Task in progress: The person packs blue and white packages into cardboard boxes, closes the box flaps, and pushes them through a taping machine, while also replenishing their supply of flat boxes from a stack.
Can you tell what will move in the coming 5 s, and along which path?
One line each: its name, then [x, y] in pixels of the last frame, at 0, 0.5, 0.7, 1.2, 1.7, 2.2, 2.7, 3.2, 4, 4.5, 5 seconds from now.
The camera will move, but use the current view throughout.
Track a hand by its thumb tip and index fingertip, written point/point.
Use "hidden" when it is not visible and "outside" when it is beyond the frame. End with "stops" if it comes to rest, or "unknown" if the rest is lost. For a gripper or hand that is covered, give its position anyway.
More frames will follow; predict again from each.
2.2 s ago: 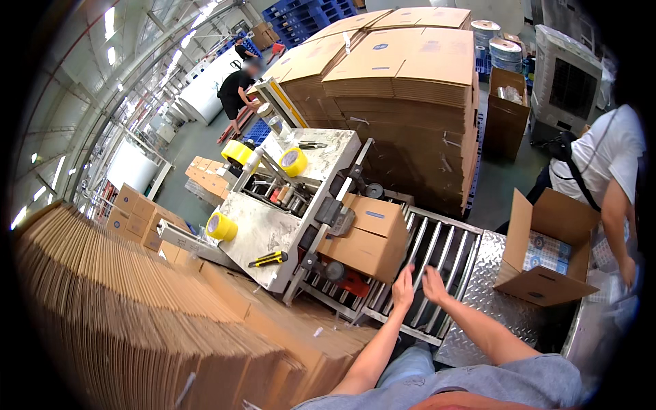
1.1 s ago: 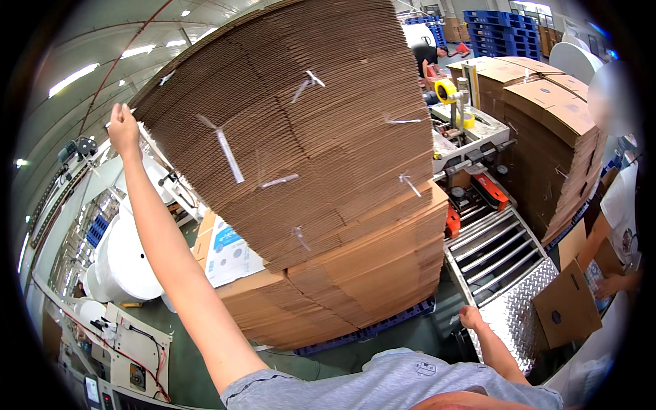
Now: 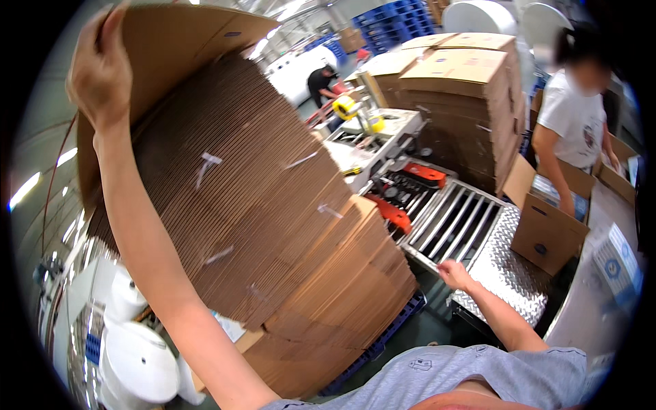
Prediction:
brown cardboard box: [174, 56] [513, 66] [537, 151] [531, 242] [542, 283] [545, 280] [487, 260] [543, 285] [536, 301] stops
right hand: [443, 273]/[440, 269] [535, 203]/[558, 174] [569, 241]/[576, 232] [561, 244]/[561, 258] [552, 302]/[551, 297] [561, 300]/[558, 295] [526, 298]/[526, 300] [479, 277]/[493, 276] unknown

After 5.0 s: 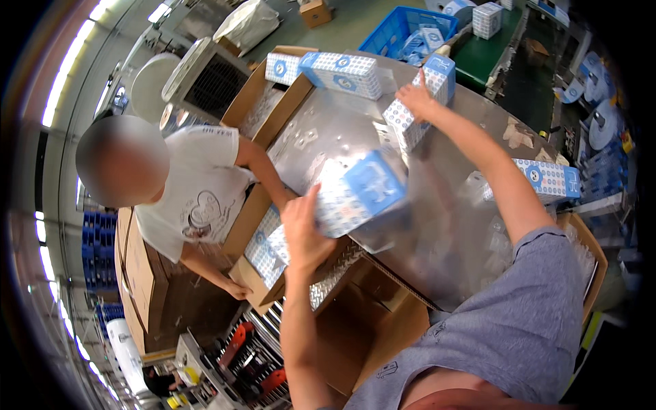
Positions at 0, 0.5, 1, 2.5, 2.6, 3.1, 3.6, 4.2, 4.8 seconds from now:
blue and white package: [343, 203] [327, 318] [394, 301] [386, 317] [386, 317] [386, 317] [386, 317] hidden hidden
blue and white package: [420, 102] [401, 186] [284, 326] [366, 304] [366, 304] [366, 304] hidden hidden hidden
blue and white package: [487, 19] [487, 19] [487, 19] [398, 186] [394, 198] [284, 236] [350, 313] [383, 320] [383, 320]
blue and white package: hidden hidden [451, 53] [451, 53] [451, 53] [397, 122] [377, 190] [340, 294] [344, 295]
left hand: [331, 225]/[318, 188] [321, 351]/[293, 333] [384, 317]/[376, 306] [388, 228]/[360, 193] [392, 225]/[372, 189] [305, 279]/[271, 250] [357, 333]/[338, 316] [376, 309]/[373, 299] [364, 302]/[359, 295]
right hand: [419, 116]/[396, 96] [407, 159]/[400, 158] [338, 314]/[307, 282] [382, 196]/[363, 180] [387, 156]/[374, 143] [398, 143]/[377, 120] [391, 156]/[377, 150] [352, 303]/[328, 308] [334, 294]/[330, 292]

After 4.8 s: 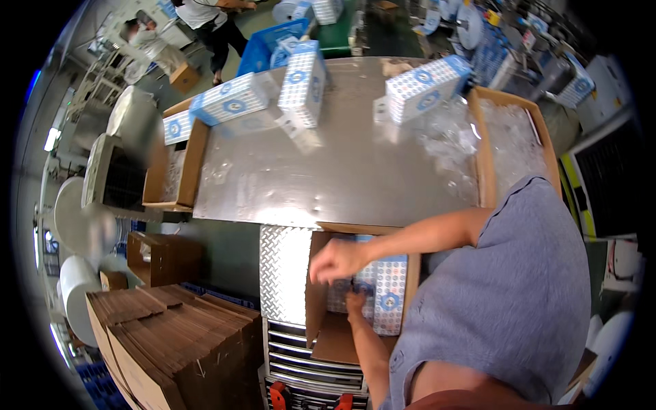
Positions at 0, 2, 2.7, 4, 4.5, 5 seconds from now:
brown cardboard box: [363, 292] [363, 292] [363, 292] [363, 292] [353, 279] [364, 287]
blue and white package: [303, 84] [303, 84] [294, 184] [358, 293] [359, 290] hidden
left hand: [361, 288]/[351, 285] [345, 303]/[336, 299] [310, 223]/[271, 201] [374, 311]/[352, 304] [373, 296]/[351, 287] [369, 287]/[349, 276]
right hand: [326, 277]/[320, 279] [332, 213]/[320, 212] [265, 159]/[244, 157] [341, 315]/[321, 318] [387, 277]/[367, 279] [361, 259]/[341, 269]

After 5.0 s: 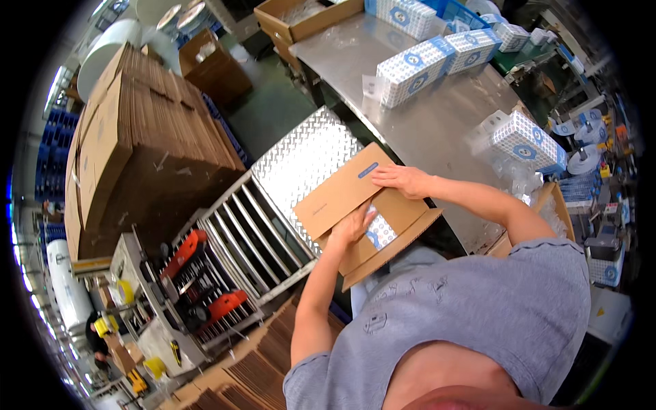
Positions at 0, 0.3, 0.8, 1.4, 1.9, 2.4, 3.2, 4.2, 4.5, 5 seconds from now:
brown cardboard box: [367, 213] [361, 207] [344, 219] [206, 259] [190, 272] [190, 272] hidden hidden hidden hidden
brown cardboard box: hidden hidden hidden hidden hidden hidden hidden hidden [313, 54] [268, 142]
blue and white package: [415, 71] [415, 71] [415, 71] [415, 71] [415, 71] [358, 95] hidden [479, 103] stops
left hand: [375, 214]/[370, 192] [358, 259]/[343, 230] [291, 215]/[287, 202] [205, 258]/[189, 255] [233, 256]/[233, 250] [308, 254]/[311, 251] unknown
right hand: [393, 188]/[374, 179] [394, 185]/[382, 182] [393, 188]/[393, 185] [228, 228]/[229, 212] [233, 207]/[226, 203] [367, 106]/[345, 77] unknown

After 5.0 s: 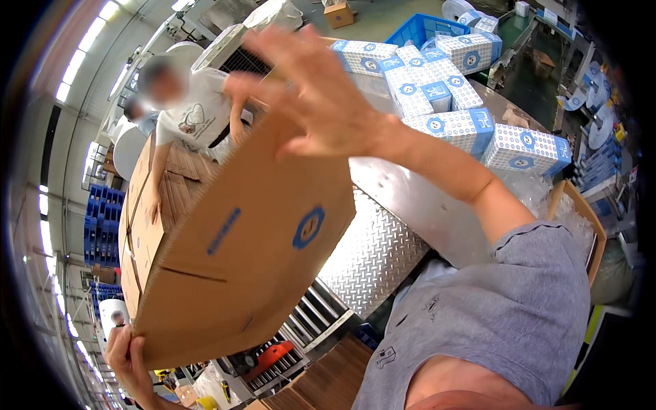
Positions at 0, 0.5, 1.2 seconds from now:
brown cardboard box: [246, 246] [318, 270] [328, 277]
left hand: [137, 333]/[133, 327] [247, 276]/[224, 287] [265, 268]/[250, 278]
right hand: [285, 143]/[248, 101] [346, 259]/[351, 245] [342, 263]/[357, 261]

